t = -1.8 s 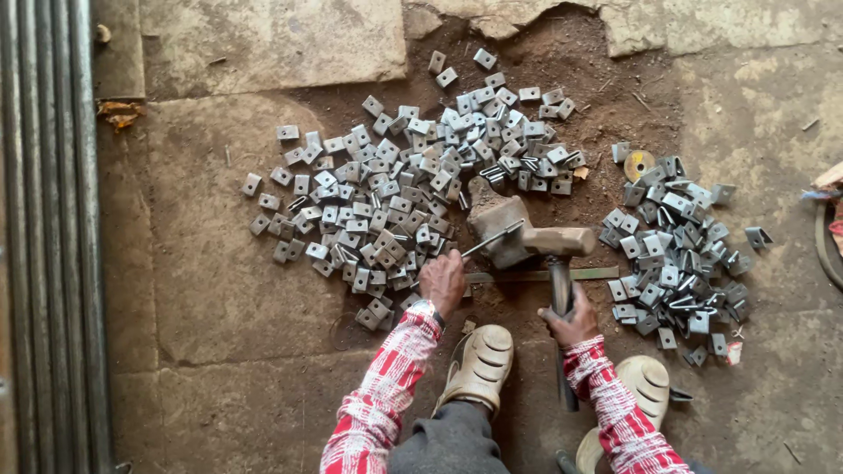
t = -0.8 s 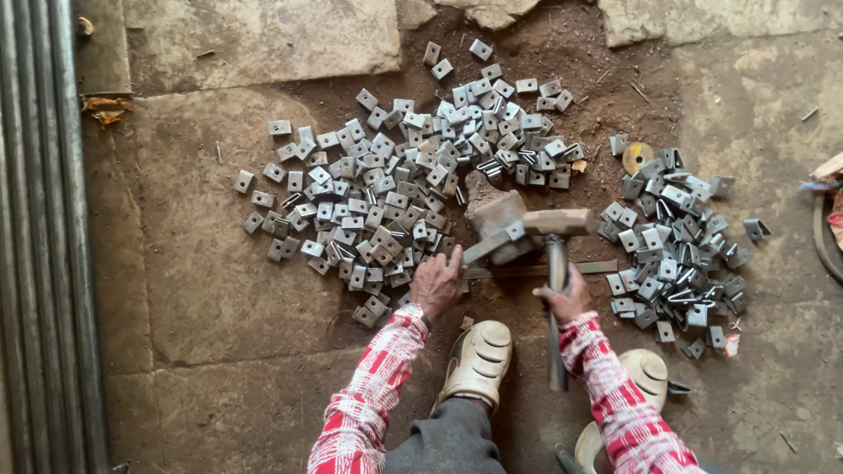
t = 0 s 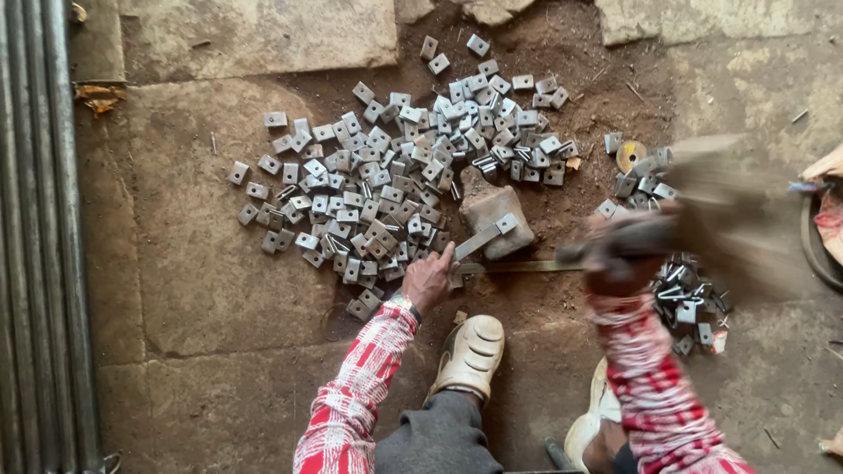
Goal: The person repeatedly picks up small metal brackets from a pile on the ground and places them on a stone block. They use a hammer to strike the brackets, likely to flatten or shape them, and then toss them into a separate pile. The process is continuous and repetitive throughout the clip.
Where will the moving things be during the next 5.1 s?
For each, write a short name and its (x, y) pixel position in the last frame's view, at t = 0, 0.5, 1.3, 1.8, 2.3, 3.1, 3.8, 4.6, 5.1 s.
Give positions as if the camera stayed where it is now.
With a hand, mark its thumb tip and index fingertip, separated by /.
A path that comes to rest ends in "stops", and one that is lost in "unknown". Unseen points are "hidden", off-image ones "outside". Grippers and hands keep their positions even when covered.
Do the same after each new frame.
hammer with metal handle: (685, 230) (654, 200) (534, 236) (552, 310) (541, 311) stops
flat steel strip with end hole: (477, 241) (477, 243) (478, 242) (476, 201) (441, 187) (442, 250) (451, 259) (457, 261) (467, 244)
small folded metal bracket: (506, 224) (508, 225) (503, 183) (499, 155) (453, 66) stops
small folded metal bracket: hidden hidden hidden hidden hidden (598, 226) (560, 239) (508, 224) (499, 224)
left hand: (456, 264)/(450, 242) (457, 266)/(451, 243) (458, 264)/(451, 241) (467, 226)/(461, 220) (439, 214)/(437, 214) (429, 294)/(426, 269) (434, 302)/(436, 279) (440, 278)/(433, 275) (448, 252)/(445, 260)
right hand: (582, 238)/(615, 214) (584, 242)/(615, 224) (542, 276)/(560, 246) (530, 332)/(548, 322) (553, 299)/(575, 295) (609, 221)/(604, 210) (559, 248)/(560, 235) (520, 227)/(523, 210) (509, 230)/(500, 212)

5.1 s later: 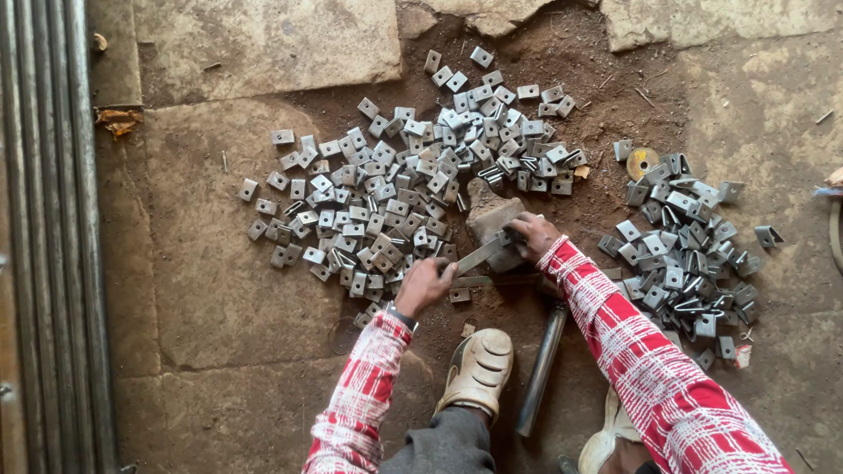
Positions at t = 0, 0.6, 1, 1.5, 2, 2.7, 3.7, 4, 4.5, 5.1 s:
hammer with metal handle: (552, 332) (552, 332) (556, 327) (580, 295) (640, 230) (590, 240) (641, 204) (541, 241) (565, 241) (592, 269)
left hand: (455, 267)/(452, 275) (460, 258)/(444, 286) (465, 261)/(448, 281) (466, 266)/(450, 278) (470, 264)/(454, 276) (472, 267)/(459, 284) (471, 263)/(458, 279) (473, 263)/(460, 277) (470, 260)/(457, 278) (465, 278)/(453, 277)
right hand: (518, 243)/(509, 224) (521, 236)/(520, 215) (536, 342)/(566, 335) (558, 322)/(568, 314) (560, 259)/(595, 231) (540, 276)/(570, 246) (587, 253)/(623, 226) (545, 274)/(568, 246) (545, 266)/(571, 238) (567, 299)/(592, 280)

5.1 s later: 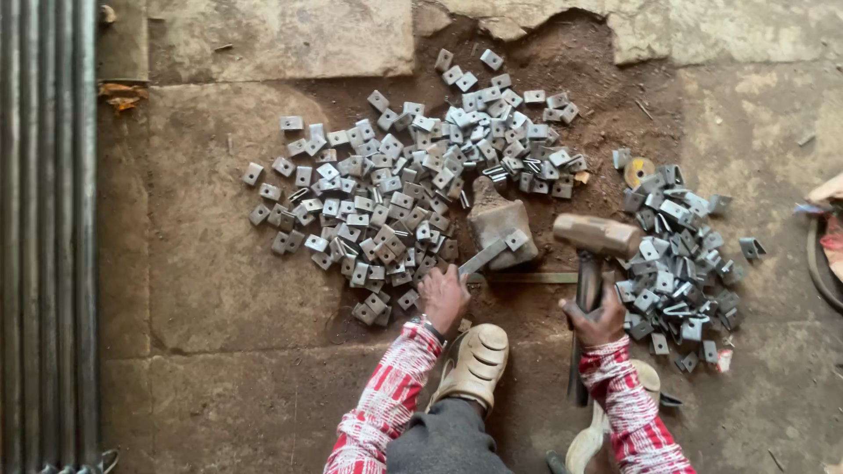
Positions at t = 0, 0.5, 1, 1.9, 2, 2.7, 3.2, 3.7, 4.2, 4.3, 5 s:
hammer with metal handle: (590, 267) (630, 248) (552, 276) (544, 286) (543, 289) (556, 280) (559, 267) (728, 241) (674, 210) (675, 219) (549, 244)
left hand: (463, 274)/(450, 272) (465, 270)/(454, 276) (470, 270)/(462, 279) (468, 269)/(458, 278) (467, 269)/(459, 282) (465, 258)/(451, 270) stops
right hand: (564, 296)/(588, 279) (588, 278)/(610, 264) (534, 306)/(558, 284) (523, 313)/(552, 291) (521, 318)/(548, 297) (531, 304)/(568, 282) (541, 297)/(570, 270) (577, 258)/(626, 226) (601, 243)/(630, 238) (585, 240)/(620, 226) (552, 271)/(587, 243)

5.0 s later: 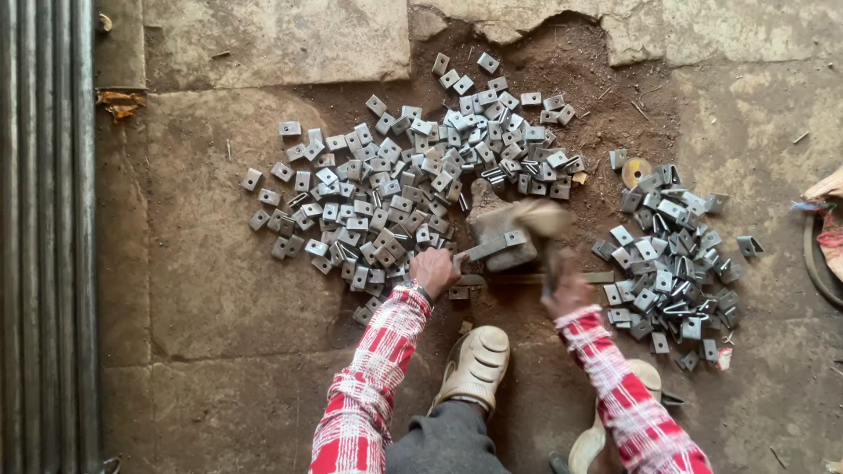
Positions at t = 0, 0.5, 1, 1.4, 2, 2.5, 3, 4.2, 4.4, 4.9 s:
hammer with metal handle: (547, 244) (555, 324) (544, 330) (546, 325) (546, 325) (546, 325) (546, 325) (543, 319) (556, 319) (791, 250)
flat steel strip with end hole: (482, 249) (495, 213) (463, 234) (437, 255) (431, 260) (457, 267) (474, 252) (482, 249) stops
small folded metal bracket: (514, 238) (519, 171) hidden hidden hidden hidden hidden hidden hidden hidden
small folded metal bracket: hidden hidden hidden hidden (644, 195) (544, 244) (513, 224) stops
left hand: (460, 254)/(443, 265) (486, 232)/(486, 243) (464, 258)/(460, 264) (424, 299)/(437, 289) (418, 303)/(430, 295) (435, 302)/(444, 295) (446, 274)/(446, 280) (466, 256)/(448, 271) stops
right hand: (550, 270)/(584, 242) (533, 339)/(555, 326) (546, 322)/(565, 317) (624, 252)/(640, 249) (629, 202)/(644, 206) (539, 251)/(548, 245) (512, 235)/(522, 215) (531, 331)/(558, 319) (539, 319)/(538, 316) (624, 249)/(655, 222)

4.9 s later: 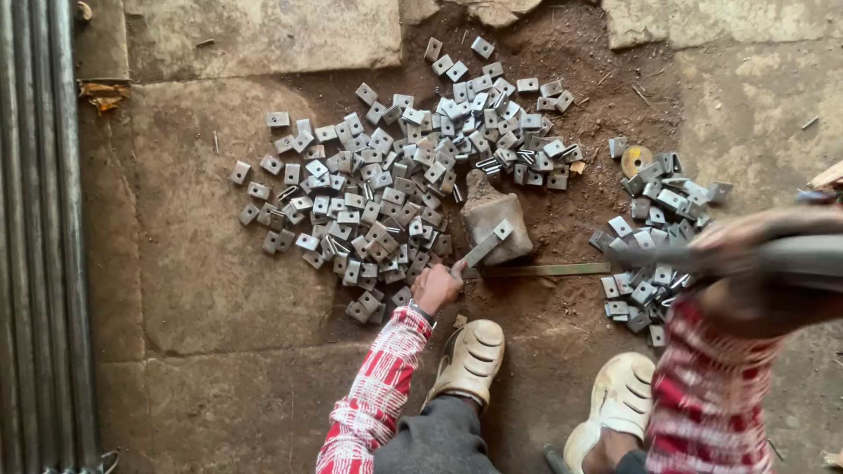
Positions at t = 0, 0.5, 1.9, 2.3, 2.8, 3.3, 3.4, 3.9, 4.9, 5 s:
hammer with metal handle: (784, 261) (576, 230) (592, 219) (540, 259) (590, 255) (561, 234) (548, 245) (535, 242) (552, 234) (531, 241)
left hand: (461, 261)/(444, 277) (462, 260)/(445, 276) (460, 263)/(448, 278) (458, 263)/(446, 280) (458, 270)/(449, 268) (454, 272)/(447, 269) (454, 276)/(447, 270) (454, 271)/(447, 269) stops
right hand: (615, 256)/(647, 229) (555, 256)/(579, 227) (554, 254)/(583, 231) (530, 298)/(554, 266) (564, 287)/(589, 268) (534, 281)/(563, 251) (536, 279)/(570, 246) (537, 274)/(560, 243) (540, 264)/(565, 238) (535, 278)/(557, 247)

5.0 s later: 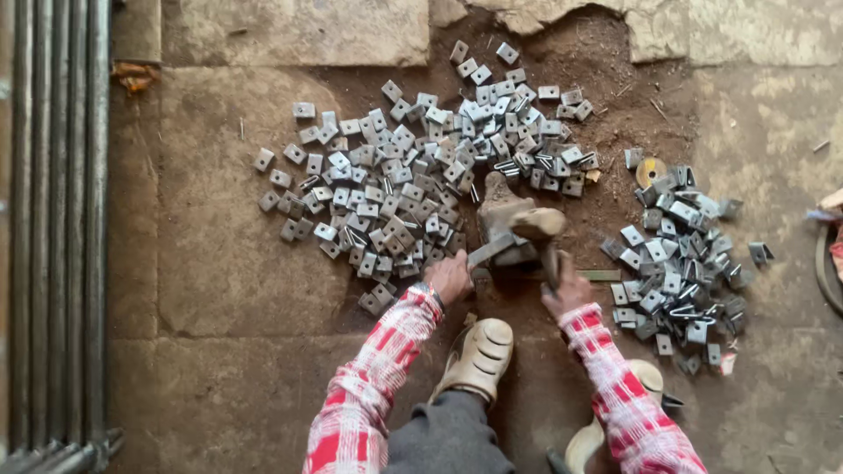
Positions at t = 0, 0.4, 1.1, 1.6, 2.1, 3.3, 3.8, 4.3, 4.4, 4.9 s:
hammer with metal handle: (544, 245) (559, 328) (551, 330) stops
flat steel strip with end hole: (486, 252) (495, 217) (505, 275) (471, 286) (476, 294) (463, 293) (496, 273) (494, 252) (494, 251) (483, 245)
small folded metal bracket: (519, 237) (514, 182) (532, 228) (571, 273) (545, 232) (479, 50) stops
small folded metal bracket: hidden hidden hidden hidden hidden (653, 216) (586, 246) (535, 225) (530, 227) (509, 231)
left hand: (471, 272)/(461, 269) (476, 235)/(480, 249) (492, 294)/(490, 297) (459, 316)/(455, 321) (461, 324)/(456, 335) (430, 329)/(443, 316) (468, 291)/(466, 288) (465, 264)/(462, 272) (465, 264)/(462, 274) (464, 249)/(445, 274)
right hand: (545, 282)/(569, 252) (535, 339)/(554, 328) (549, 216)/(541, 210) (567, 275)/(572, 267) (548, 233)/(551, 215) (646, 226)/(662, 218) (589, 254)/(592, 239) (536, 229)/(537, 217) (530, 233)/(530, 219) (520, 236)/(509, 215)

